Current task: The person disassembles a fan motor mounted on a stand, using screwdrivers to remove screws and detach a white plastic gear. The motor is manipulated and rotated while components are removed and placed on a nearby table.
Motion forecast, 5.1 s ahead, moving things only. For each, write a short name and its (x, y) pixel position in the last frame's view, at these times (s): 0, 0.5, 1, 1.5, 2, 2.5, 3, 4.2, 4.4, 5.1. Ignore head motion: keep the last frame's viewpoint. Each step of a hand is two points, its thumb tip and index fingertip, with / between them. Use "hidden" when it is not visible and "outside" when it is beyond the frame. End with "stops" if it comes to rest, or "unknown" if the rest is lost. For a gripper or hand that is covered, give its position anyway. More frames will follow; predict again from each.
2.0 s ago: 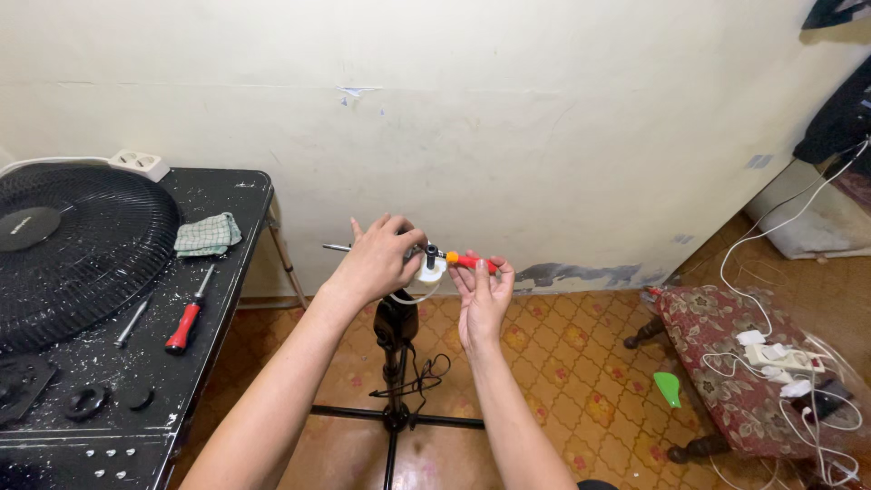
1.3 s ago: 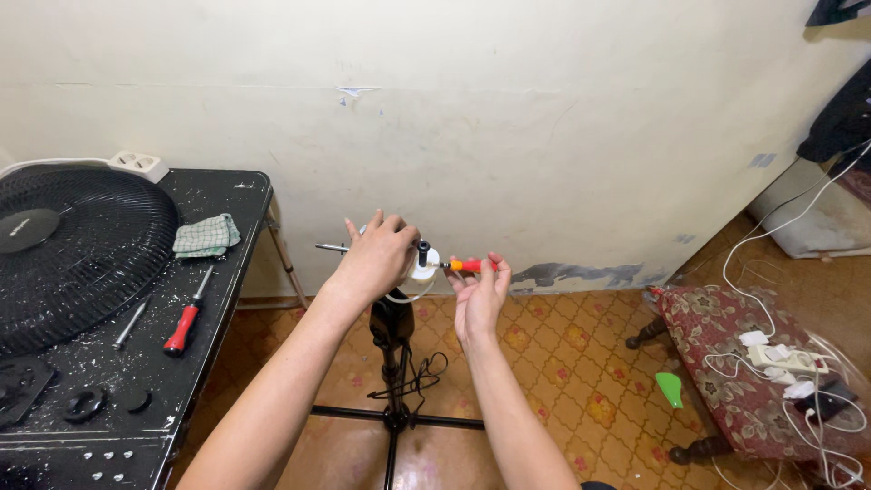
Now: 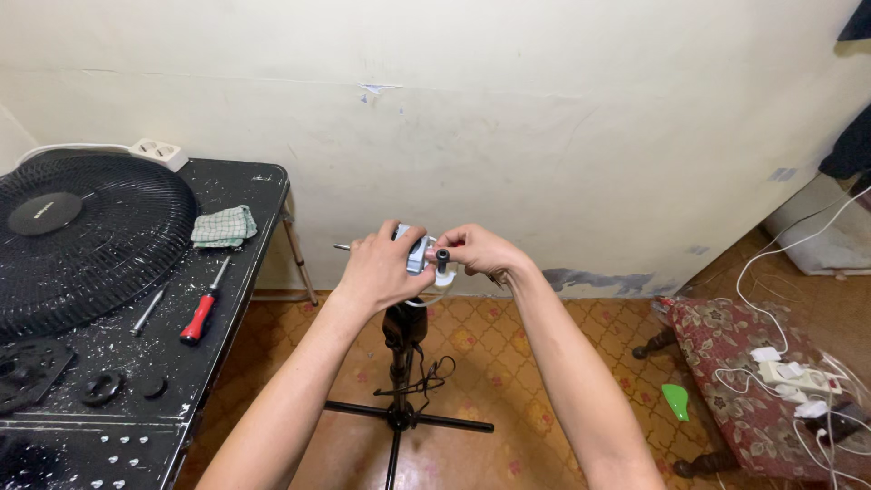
red and orange screwdriver: hidden (462, 249) (484, 257) (475, 278) (427, 254) (441, 258) (410, 342) (240, 345) (210, 346) (155, 369)
fan motor on black stand: (415, 257) (415, 258) (413, 255) (424, 260) (420, 279) stops
small metal screw: hidden hidden hidden hidden (390, 281) (382, 287) (339, 298) hidden hidden (106, 379)
left hand: (430, 269)/(420, 238) (431, 267)/(424, 237) (421, 264)/(419, 229) (415, 248)/(423, 232) (333, 235)/(395, 208) (333, 244)/(397, 211) (266, 263)/(343, 217) (122, 350)/(205, 296) (119, 355)/(178, 308) (99, 384)/(112, 375)
right hand: (427, 254)/(439, 263) (435, 257)/(435, 261) (459, 261)/(465, 270) (451, 273)/(446, 275) (400, 288)/(389, 270) (410, 281)/(395, 259) (391, 296)/(375, 280) (216, 380)/(195, 373) (186, 361)/(179, 349) (126, 378)/(106, 364)

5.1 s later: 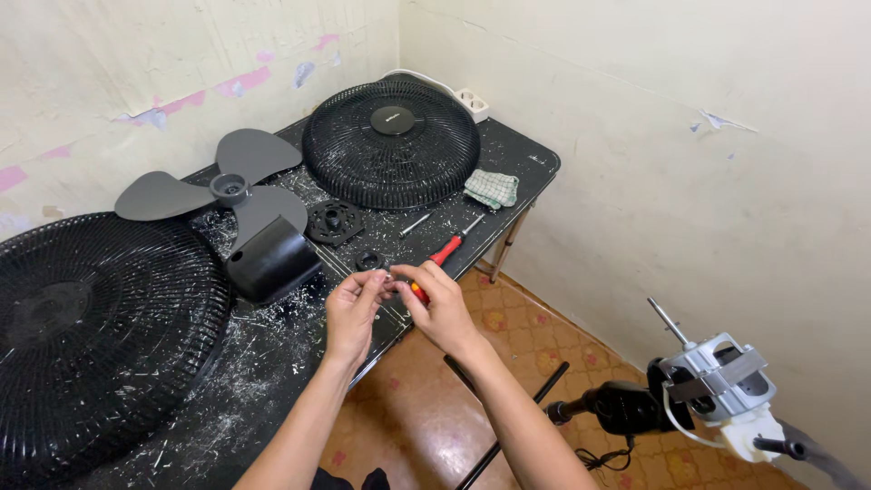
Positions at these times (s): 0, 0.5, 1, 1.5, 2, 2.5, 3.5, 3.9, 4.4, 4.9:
red and orange screwdriver: (421, 294) (460, 306) (485, 328) (529, 349) (599, 374) (812, 456) (818, 481) (792, 467) (739, 461) (735, 457)
fan motor on black stand: (725, 385) (725, 385) (725, 385) (725, 385) (725, 385) (725, 385) (681, 349) (701, 311) (674, 326) (688, 337)
left hand: (377, 277)/(385, 275) (325, 311)/(325, 308) (327, 315)/(328, 310) (324, 315)/(328, 309) (314, 306)/(317, 293) (465, 324)/(470, 310) (657, 404)/(618, 356) (651, 365)/(647, 323) (615, 370)/(628, 330) (642, 379)/(634, 333)
right hand: (402, 288)/(398, 271) (451, 307)/(448, 281) (475, 322)/(474, 295) (521, 341)/(520, 311) (589, 368)/(590, 334) (793, 435)/(788, 406) (851, 474)/(853, 474) (822, 469)/(835, 475) (741, 470)/(759, 478) (746, 460)/(721, 445)

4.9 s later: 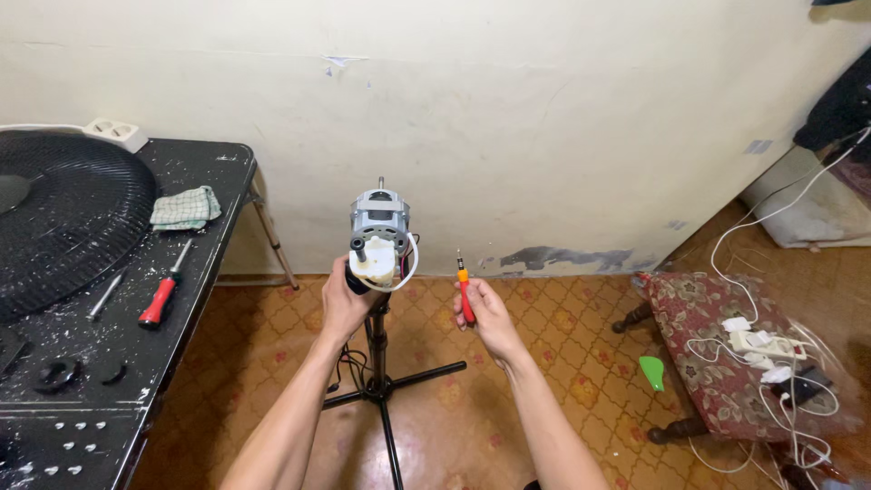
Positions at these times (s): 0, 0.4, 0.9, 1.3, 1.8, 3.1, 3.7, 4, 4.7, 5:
red and orange screwdriver: (465, 290) (467, 293) (447, 312) (436, 316) (419, 289) (434, 272) (436, 274) (454, 249) (446, 211) (442, 212)
fan motor on black stand: (380, 231) (397, 229) (393, 232) (371, 230) (372, 232) (394, 238) (396, 232) (384, 232) (401, 219) (398, 219)
left hand: (383, 283)/(357, 253) (390, 278)/(372, 251) (375, 279)/(336, 245) (401, 270)/(340, 223) (376, 299)/(354, 245) (405, 300)/(372, 279) (419, 272)/(366, 233) (405, 281)/(347, 229) (420, 275)/(400, 244) (419, 278)/(394, 233)
right hand: (470, 287)/(457, 288) (468, 295)/(463, 295) (446, 312)/(442, 310) (437, 319)/(433, 316) (398, 292)/(404, 268) (424, 272)/(411, 259) (421, 269)/(407, 267) (441, 248)/(442, 245) (411, 214)/(410, 197) (409, 213)/(404, 196)

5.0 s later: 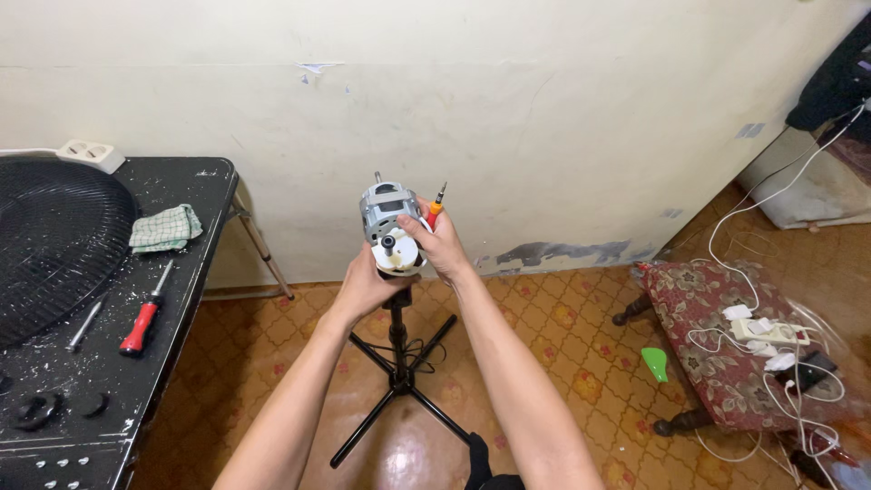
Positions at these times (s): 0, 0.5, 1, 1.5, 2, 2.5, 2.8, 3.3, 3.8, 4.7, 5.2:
red and orange screwdriver: (433, 215) (453, 272) (433, 279) (405, 299) (415, 289) (418, 293) (412, 290) (398, 305) (385, 302) stops
fan motor on black stand: (391, 223) (390, 221) (390, 222) (355, 236) (369, 230) (380, 235) stops
left hand: (413, 282)/(387, 238) (415, 267)/(352, 193) (409, 275)/(348, 191) (379, 310)/(313, 228) (392, 293)/(371, 273) (366, 296)/(345, 268) (355, 284)/(351, 266) (354, 278)/(345, 257) (351, 277)/(342, 256) (355, 278)/(349, 262) (369, 289)/(366, 270)
right hand: (398, 217)/(394, 200) (436, 263)/(438, 268) (407, 276)/(420, 286) (383, 300)/(392, 304) (394, 301)/(405, 297) (400, 304)/(409, 300) (405, 296)/(401, 289) (395, 309)/(392, 305) (381, 304)/(384, 290) stops

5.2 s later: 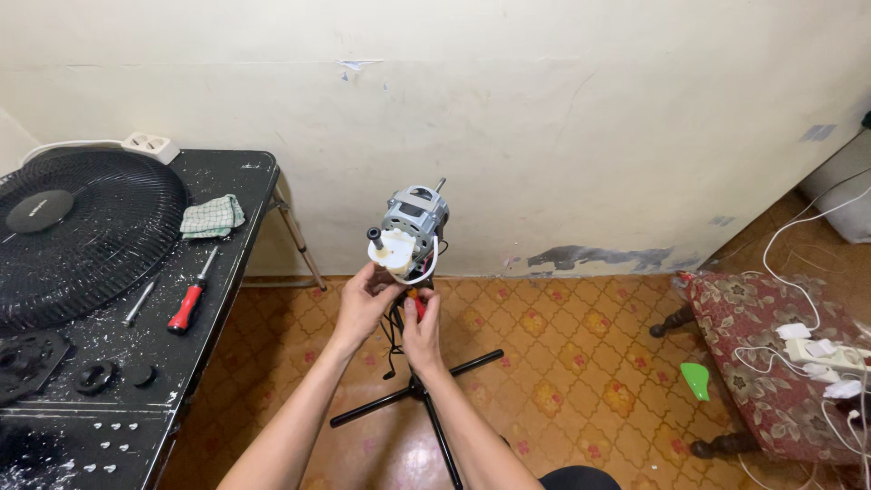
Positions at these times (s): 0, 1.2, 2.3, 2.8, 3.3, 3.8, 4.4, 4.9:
left hand: (400, 285)/(398, 265) (402, 291)/(403, 273) (403, 297)/(404, 281) (419, 294)/(397, 273) (414, 289)/(390, 255) (429, 298)/(393, 260) (418, 299)/(383, 267) (410, 306)/(396, 299)
right hand: (411, 298)/(417, 290) (415, 304)/(421, 290) (412, 305)/(417, 295) (419, 301)/(426, 299) (421, 312)/(424, 295) (411, 304)/(425, 304) (425, 317)/(427, 304) (409, 321)/(413, 309)

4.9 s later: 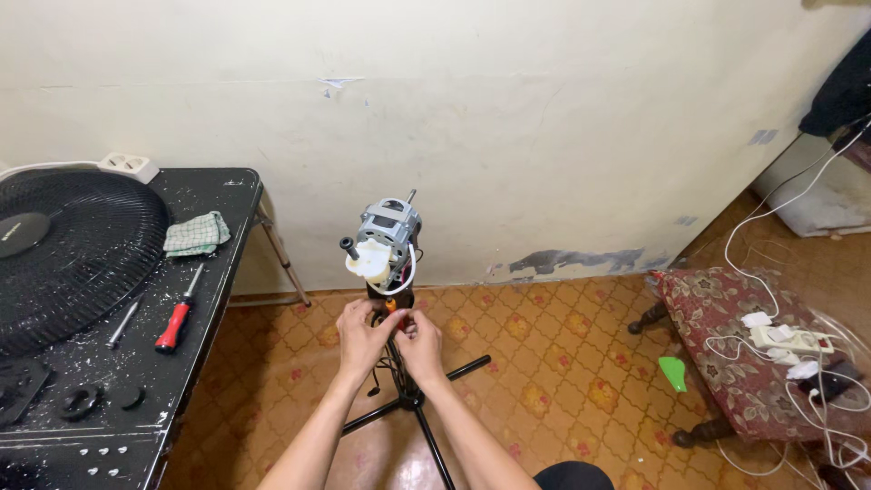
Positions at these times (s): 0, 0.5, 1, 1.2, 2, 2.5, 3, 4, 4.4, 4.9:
red and orange screwdriver: (393, 309) (398, 313) (398, 306) (407, 306) (412, 309) (411, 310) (412, 313) (411, 312) (421, 315) (424, 327)
fan motor on black stand: (386, 235) (391, 237) (405, 229) (405, 229) (405, 230) (405, 233) (409, 234) (397, 241) (409, 243) (404, 244)
left hand: (399, 313)/(384, 307) (410, 322)/(391, 312) (398, 313)/(392, 302) (406, 311)/(401, 300) (399, 289)/(406, 280) (401, 288)/(406, 282) (405, 291)/(405, 279) (400, 297)/(401, 294) (410, 304)/(407, 305) (410, 306)/(407, 298)
right hand: (398, 329)/(401, 316) (407, 328)/(407, 316) (396, 332)/(400, 314) (403, 329)/(399, 316) (406, 319)/(409, 307) (403, 318)/(410, 312) (404, 318)/(414, 310) (408, 320)/(412, 310) (412, 320)/(418, 309) (415, 330)/(425, 320)

